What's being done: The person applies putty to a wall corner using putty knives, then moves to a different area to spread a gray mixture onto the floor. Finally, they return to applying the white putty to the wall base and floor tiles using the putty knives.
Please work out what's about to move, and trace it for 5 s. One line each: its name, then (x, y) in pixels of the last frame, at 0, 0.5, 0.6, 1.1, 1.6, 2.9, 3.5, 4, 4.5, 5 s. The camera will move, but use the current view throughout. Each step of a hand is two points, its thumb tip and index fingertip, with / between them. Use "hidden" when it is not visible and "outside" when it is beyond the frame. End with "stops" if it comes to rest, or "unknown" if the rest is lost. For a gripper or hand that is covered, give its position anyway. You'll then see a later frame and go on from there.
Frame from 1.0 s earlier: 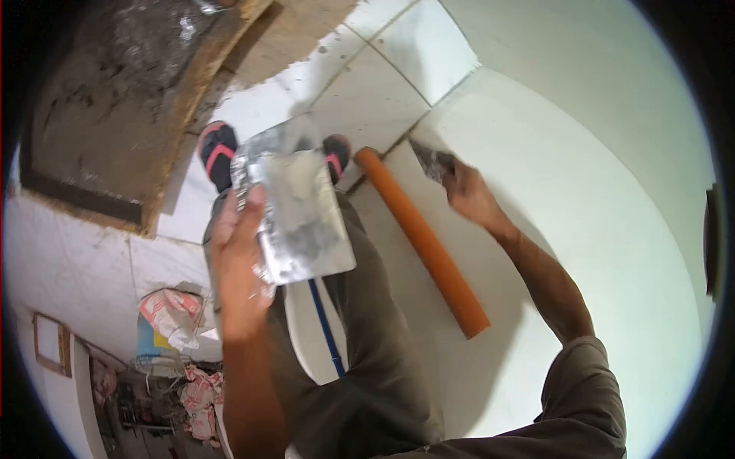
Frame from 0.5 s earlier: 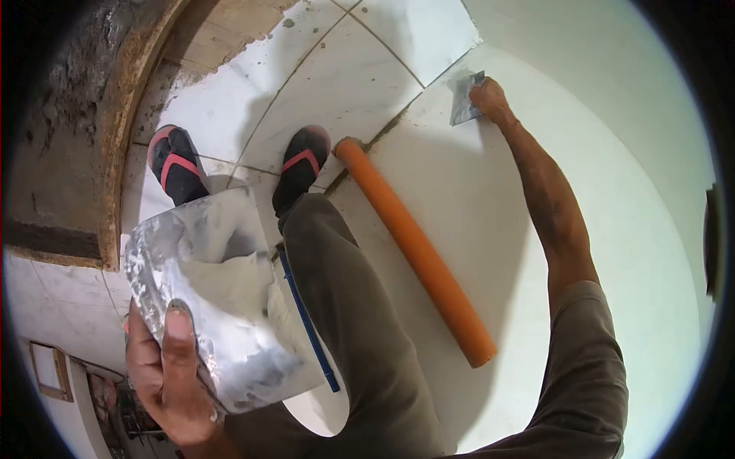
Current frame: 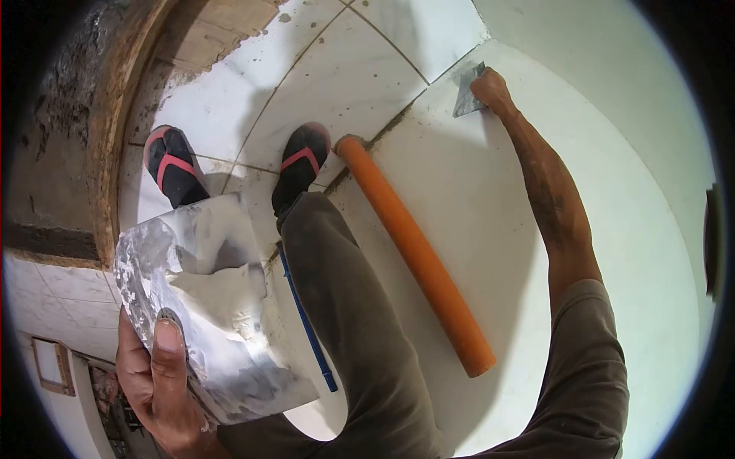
wide metal scraper loaded with white putty: (209, 310) (210, 304) (209, 304) (212, 302) (216, 294) (214, 286) (221, 283) (222, 279) (210, 287) (229, 288)
putty knife with black grip: (470, 91) (468, 88) (467, 89) (464, 87) (466, 86) (459, 86) (460, 86) (460, 85) (463, 100) (418, 188)
left hand: (162, 328)/(147, 282) (158, 317)/(157, 269) (153, 316)/(153, 272) (159, 314)/(157, 268) (166, 304)/(158, 263) (163, 298)/(156, 251) (169, 292)/(157, 258) (175, 292)/(165, 244) (157, 298)/(158, 253) (181, 298)/(185, 255)
right hand: (476, 81)/(481, 77) (476, 80)/(477, 79) (477, 81)/(478, 80) (472, 80)/(475, 79) (477, 81)/(477, 82) (467, 77)/(471, 76) (470, 81)/(474, 81) (467, 77)/(473, 77) (460, 86)/(463, 91) (419, 175)/(413, 171)

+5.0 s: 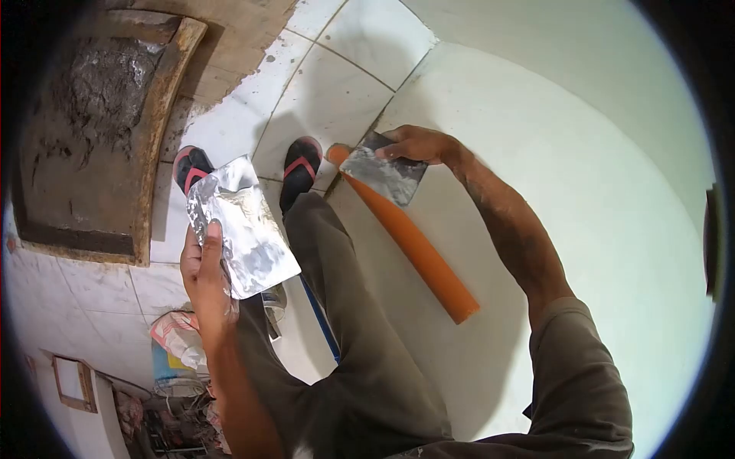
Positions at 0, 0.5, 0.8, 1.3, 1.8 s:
wide metal scraper loaded with white putty: (243, 227) (215, 252) (195, 274) (201, 259) (194, 258)
putty knife with black grip: (384, 169) (435, 105) (438, 82) (430, 77) (431, 78)
left hand: (213, 228)/(217, 209) (183, 248)/(184, 233) (156, 268)/(148, 259) (164, 252)/(157, 243) (160, 256)/(153, 243)
right hand: (380, 157)/(380, 158) (434, 94)/(439, 99) (436, 71)/(443, 75) (433, 68)/(437, 70) (433, 69)/(438, 69)

